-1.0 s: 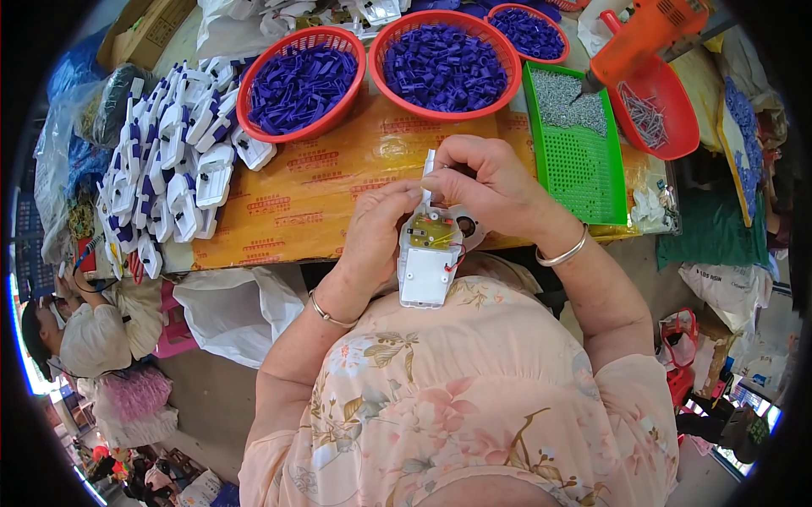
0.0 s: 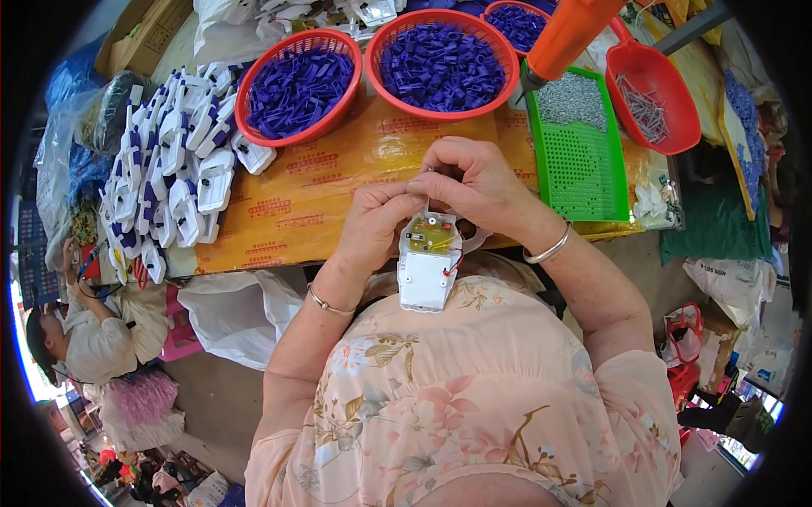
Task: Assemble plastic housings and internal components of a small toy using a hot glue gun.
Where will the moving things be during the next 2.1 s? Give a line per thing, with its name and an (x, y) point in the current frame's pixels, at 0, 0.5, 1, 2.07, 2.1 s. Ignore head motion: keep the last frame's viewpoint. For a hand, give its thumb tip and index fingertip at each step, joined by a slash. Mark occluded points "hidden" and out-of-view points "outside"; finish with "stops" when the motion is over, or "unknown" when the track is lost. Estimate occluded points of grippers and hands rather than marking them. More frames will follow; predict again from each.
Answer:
white plastic toy housing with gearbox: (430, 253) (431, 254) (429, 248) (424, 232) (423, 233)
orange electric screwdriver: (571, 28) (571, 28) (616, 57) (627, 62) (619, 61)
left hand: (419, 197)/(438, 190) (415, 202)/(431, 206) (416, 194)/(432, 201) (399, 182)/(413, 188) (398, 183)/(412, 189)
right hand: (420, 183)/(433, 185) (715, 164)/(734, 148) (678, 57)/outside (568, 119)/(571, 91) (563, 116)/(566, 91)

